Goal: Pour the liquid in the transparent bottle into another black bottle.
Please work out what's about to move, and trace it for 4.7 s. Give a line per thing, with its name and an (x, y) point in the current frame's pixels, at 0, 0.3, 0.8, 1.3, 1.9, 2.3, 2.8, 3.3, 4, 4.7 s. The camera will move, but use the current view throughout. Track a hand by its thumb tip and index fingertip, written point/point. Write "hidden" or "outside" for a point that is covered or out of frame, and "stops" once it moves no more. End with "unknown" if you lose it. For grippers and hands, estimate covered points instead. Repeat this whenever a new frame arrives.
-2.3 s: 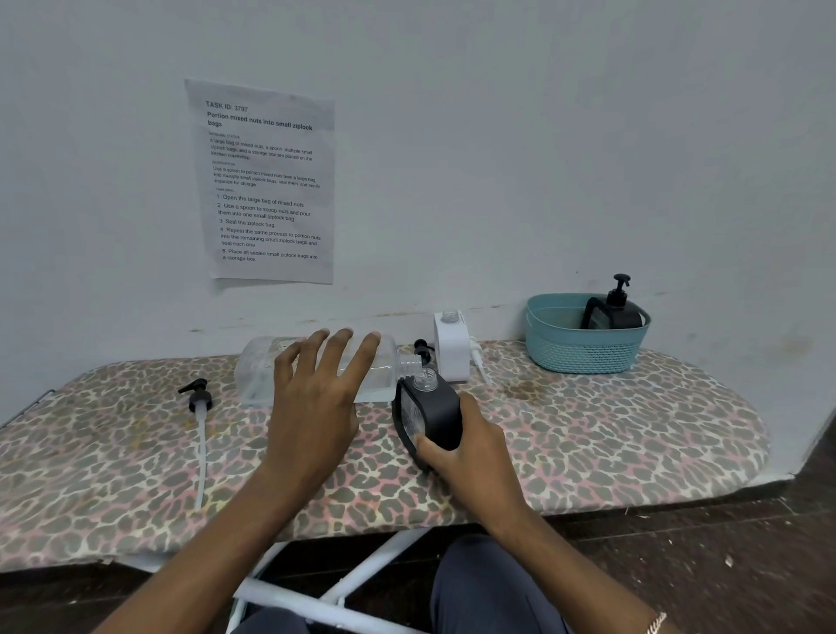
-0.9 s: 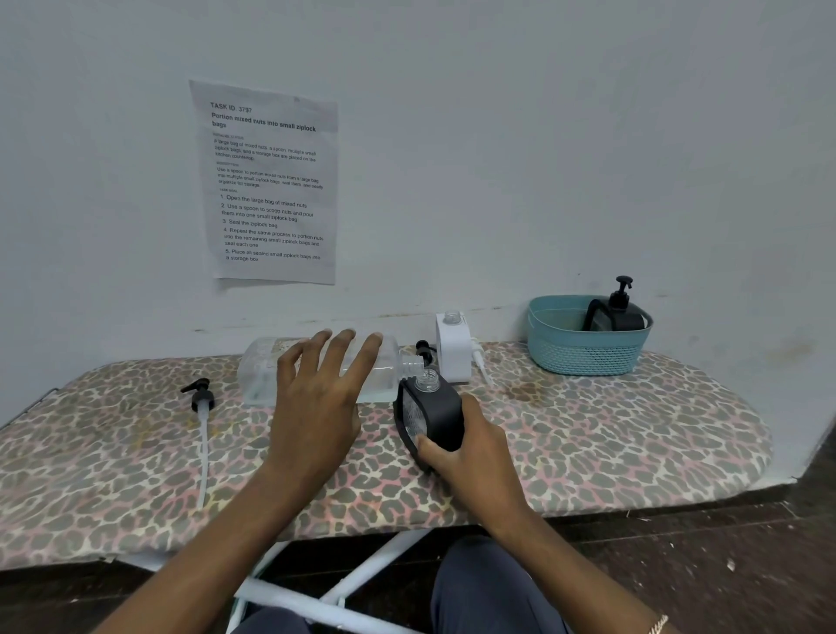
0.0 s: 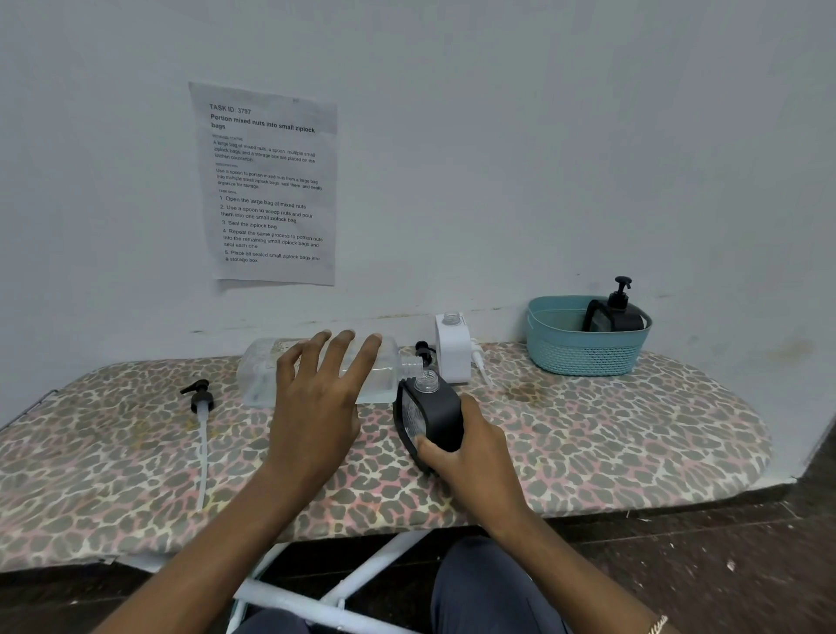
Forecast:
transparent plastic bottle: (328, 371) (328, 371) (327, 371) (327, 371) (327, 371) (327, 372) (329, 378) (298, 366) (296, 394) (295, 392)
black square dispenser bottle: (428, 420) (428, 419) (428, 419) (428, 420) (428, 420) (429, 420) (429, 418) (417, 421) (411, 422) (405, 429)
left hand: (326, 414)/(362, 344) (326, 414)/(362, 344) (328, 416)/(363, 345) (328, 413)/(362, 345) (327, 414)/(362, 345) (328, 412)/(361, 344) (340, 409)/(360, 340) (325, 370)/(280, 332) (329, 390)/(280, 358) (385, 451)/(353, 420)
right hand: (417, 436)/(434, 410) (418, 436)/(435, 408) (417, 436)/(434, 410) (417, 436)/(435, 408) (418, 437)/(435, 409) (417, 436)/(435, 408) (420, 430)/(436, 402) (405, 439)/(425, 408) (384, 465)/(420, 425) (408, 477)/(412, 461)

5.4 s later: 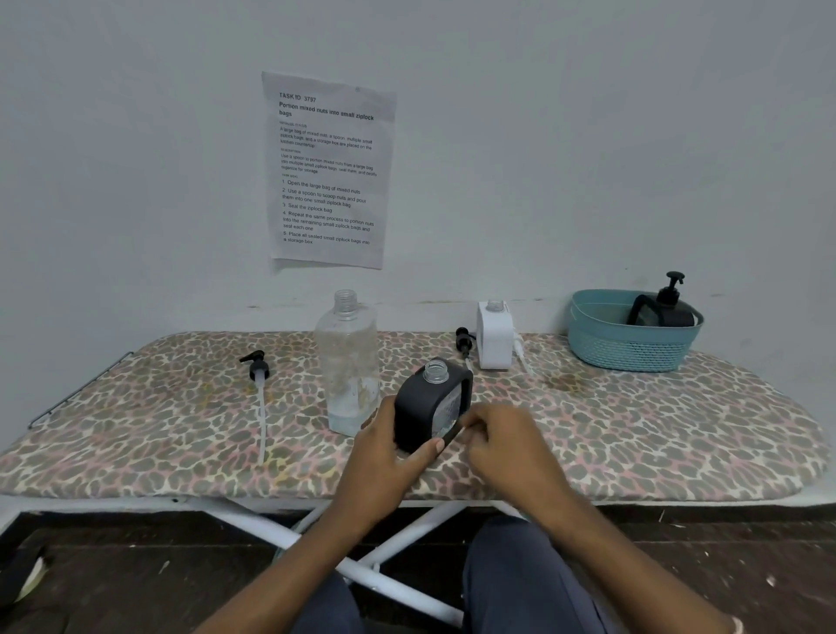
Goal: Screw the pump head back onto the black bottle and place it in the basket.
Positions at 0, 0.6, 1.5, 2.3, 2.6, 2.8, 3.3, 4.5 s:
black pump head with tube: (465, 341) (465, 341) (455, 339) (440, 288) (437, 360) stops
right hand: (478, 431)/(457, 432) (446, 317)/(440, 313) (440, 313)/(435, 316) (442, 303)/(450, 277) (439, 380)/(441, 349) (432, 375)/(436, 351) (442, 375)/(432, 347) (431, 377)/(424, 351)

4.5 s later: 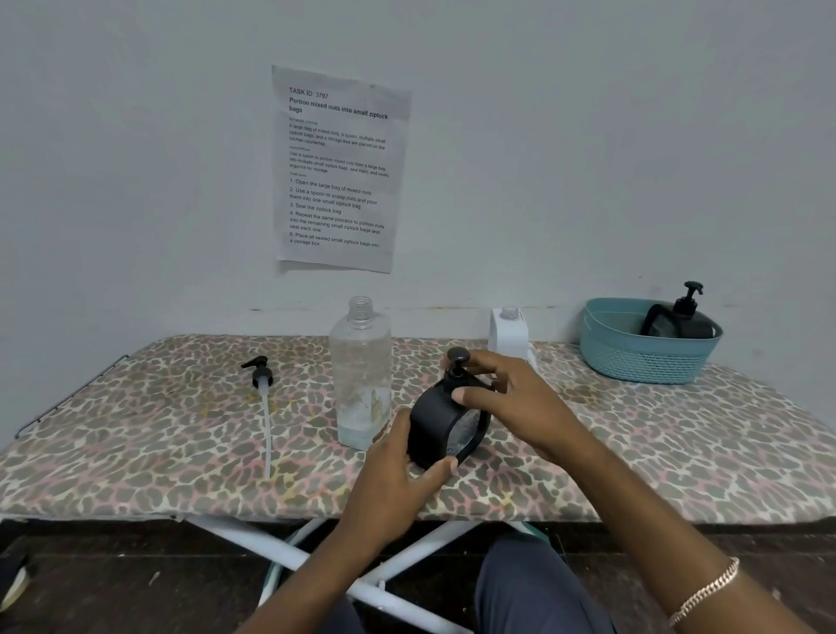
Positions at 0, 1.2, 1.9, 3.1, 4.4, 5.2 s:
black square dispenser bottle: (449, 424) (447, 426) (441, 428) (437, 424) (647, 255) (646, 324)
black pump head with tube: (457, 373) (459, 371) (455, 372) (443, 371) (678, 192) (655, 299)
left hand: (455, 454)/(440, 418) (462, 454)/(437, 414) (466, 463)/(431, 429) (460, 460)/(429, 434) (607, 259)/(607, 247) (625, 316)/(639, 316)
right hand: (452, 390)/(443, 362) (442, 390)/(449, 362) (435, 387)/(441, 376) (427, 393)/(442, 359) (670, 237)/(686, 237) (636, 321)/(660, 320)

